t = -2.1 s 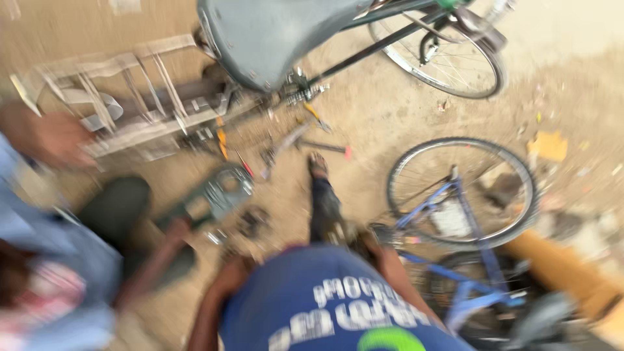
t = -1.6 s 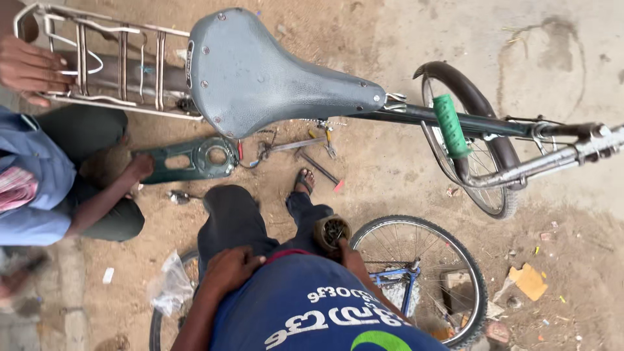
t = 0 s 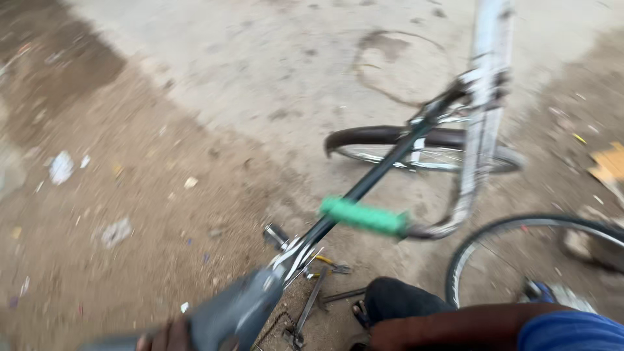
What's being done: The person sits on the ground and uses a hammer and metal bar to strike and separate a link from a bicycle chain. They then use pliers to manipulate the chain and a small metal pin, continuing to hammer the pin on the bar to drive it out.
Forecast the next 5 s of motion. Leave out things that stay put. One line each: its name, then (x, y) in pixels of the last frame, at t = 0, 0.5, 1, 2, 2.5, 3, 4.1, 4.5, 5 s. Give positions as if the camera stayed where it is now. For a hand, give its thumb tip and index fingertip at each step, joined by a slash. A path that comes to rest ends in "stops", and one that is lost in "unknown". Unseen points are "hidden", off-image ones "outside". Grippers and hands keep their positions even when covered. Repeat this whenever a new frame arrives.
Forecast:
left hand: (236, 318)/(186, 310) outside outside outside outside outside outside outside outside

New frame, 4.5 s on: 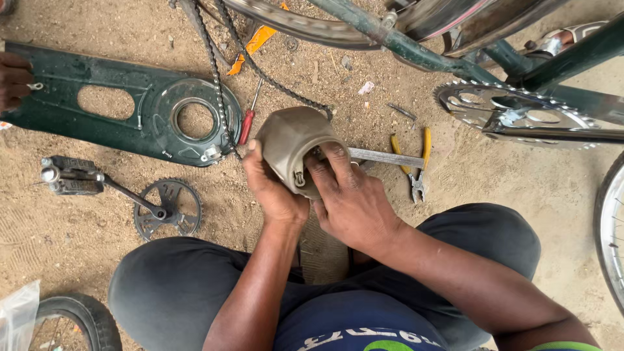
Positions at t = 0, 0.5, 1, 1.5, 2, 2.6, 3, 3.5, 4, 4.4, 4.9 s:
brownish plastic jar of small parts: (300, 150) (294, 152) (299, 151) (299, 156) (301, 156) (293, 160) (305, 165) (331, 172) (331, 172) (338, 184) (336, 179)
left hand: (254, 146)/(280, 126) (245, 149)/(273, 123) (250, 150)/(273, 127) (247, 150)/(275, 125) (259, 149)/(284, 126) (237, 153)/(270, 125) (245, 154)/(294, 133) (282, 145)/(313, 133) (282, 147)/(312, 138) (284, 158)/(312, 133) (283, 152)/(310, 136)
right hand: (318, 202)/(311, 156) (304, 217)/(297, 171) (314, 208)/(309, 155) (315, 216)/(300, 177) (314, 214)/(315, 178) (419, 162)/(410, 162) (335, 229)/(340, 119) (325, 226)/(344, 137) (317, 223)/(346, 136) (318, 222)/(361, 138) (320, 225)/(350, 138)

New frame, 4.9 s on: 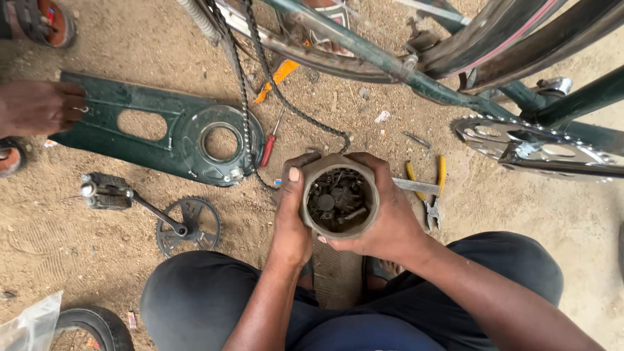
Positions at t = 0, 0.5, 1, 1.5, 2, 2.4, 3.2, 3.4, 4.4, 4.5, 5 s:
brownish plastic jar of small parts: (339, 196) (338, 193) (344, 193) (351, 192) (335, 185) (337, 208) (329, 194) (333, 194) (327, 202) stops
thin metal pin: hidden hidden hidden hidden hidden (226, 211) (233, 189) (238, 187) (230, 186) (232, 186) (232, 195)
left hand: (290, 170)/(316, 156) (292, 169)/(314, 153) (281, 171)/(312, 148) (181, 154)/(193, 177) (81, 197)/(102, 179) (163, 199)/(181, 194) (213, 188)/(207, 179) (221, 191)/(213, 179) (212, 186)/(204, 177) (215, 184)/(206, 176) (210, 187)/(203, 178)
right hand: (324, 240)/(353, 157) (324, 231)/(357, 151) (332, 237)/(366, 152) (338, 237)/(377, 153) (327, 230)/(353, 155) (331, 250)/(362, 171) (322, 237)/(344, 155) (319, 235)/(349, 156) (322, 244)/(341, 165) (319, 243)/(342, 165) (322, 251)/(339, 169)

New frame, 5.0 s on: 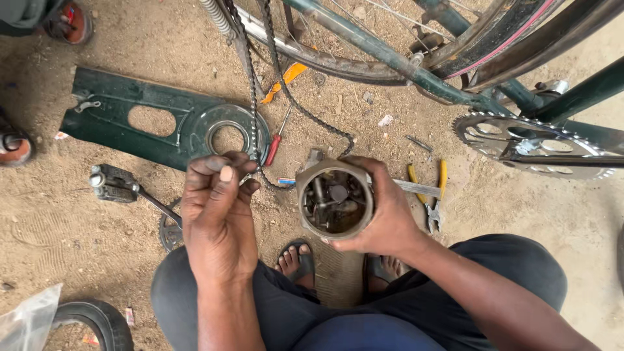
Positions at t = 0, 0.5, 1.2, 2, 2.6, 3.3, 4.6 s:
brownish plastic jar of small parts: (334, 198) (338, 196) (334, 201) (343, 195) (351, 194) (347, 180) (345, 185)
left hand: (225, 168)/(218, 158) (227, 172)/(221, 162) (227, 170)/(218, 161) (265, 184)/(241, 168) (300, 163)/(334, 158) (287, 169)/(317, 150) (296, 163)/(324, 150)
right hand: (327, 243)/(350, 161) (330, 242)/(359, 155) (323, 244)/(348, 167) (336, 236)/(359, 153) (352, 235)/(352, 144) (338, 219)/(373, 141) (336, 222)/(365, 143)

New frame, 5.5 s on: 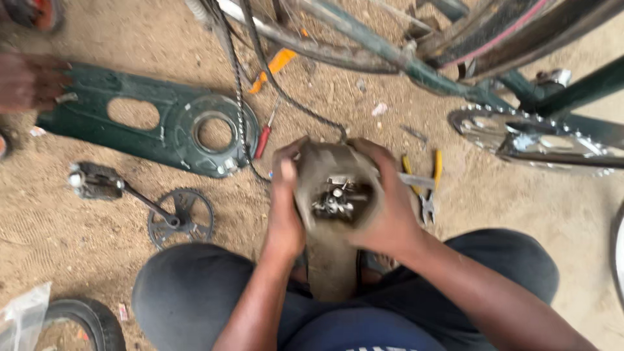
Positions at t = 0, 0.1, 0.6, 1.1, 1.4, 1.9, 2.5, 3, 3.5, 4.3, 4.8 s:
brownish plastic jar of small parts: (336, 187) (333, 190) (328, 191) (339, 188) (339, 189) (332, 191) (329, 190) (326, 188) (325, 187) (141, 182) (198, 206)
short piece of chain links: hidden hidden hidden hidden hidden (400, 167) (404, 160) (395, 160) (393, 163) (411, 139) (372, 175)
left hand: (285, 175)/(307, 149) (284, 162)/(314, 151) (281, 166)/(304, 140) (308, 170)/(313, 148) (309, 171)/(312, 151) (284, 167)/(303, 142) (279, 168)/(299, 142) (278, 166)/(298, 142) (275, 165)/(296, 140) (75, 285)/(106, 165) (193, 224)/(179, 189)
right hand: (325, 224)/(362, 145) (318, 231)/(352, 151) (343, 258)/(361, 148) (355, 225)/(350, 216) (354, 217)/(352, 211) (389, 177)/(417, 163) (389, 170)/(400, 152) (378, 174)/(385, 150) (376, 176)/(387, 153) (384, 140)/(402, 136) (364, 180)/(371, 173)

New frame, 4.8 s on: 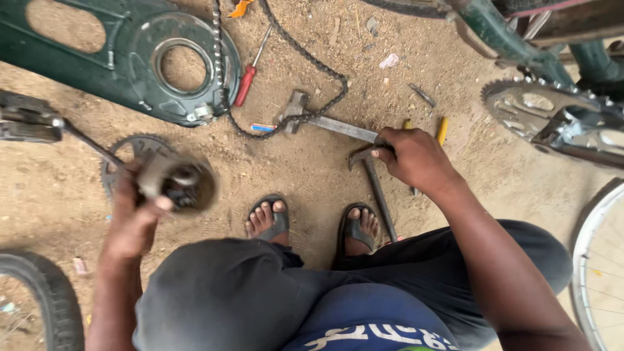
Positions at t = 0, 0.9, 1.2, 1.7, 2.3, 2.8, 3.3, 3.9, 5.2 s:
brownish plastic jar of small parts: (177, 181) (197, 225) (222, 231) (222, 231) (222, 231) (222, 231) (222, 231) hidden hidden
long bicycle chain: (307, 57) (295, 52) (300, 69) (440, 112) outside (508, 222) (409, 177) (423, 199) (421, 249)
short piece of chain links: (384, 149) (324, 77) (354, 114) (394, 172) (412, 160) (427, 157) (389, 144) (404, 144) (392, 140)
left hand: (172, 203)/(149, 155) (196, 239)/(181, 209) (220, 190)/(211, 165) (324, 154)/(329, 123) (382, 173)/(398, 130) (369, 154)/(375, 113) (361, 148)/(373, 117) (384, 150)/(390, 120) (387, 162)/(393, 126)
right hand: (375, 155)/(382, 146) (312, 83)/(311, 76) (332, 118)/(338, 108) (355, 193)/(369, 169) (382, 166)/(380, 155) (406, 151)/(404, 136) (380, 146)/(382, 131) (393, 146)/(391, 139) (406, 138)/(399, 133)

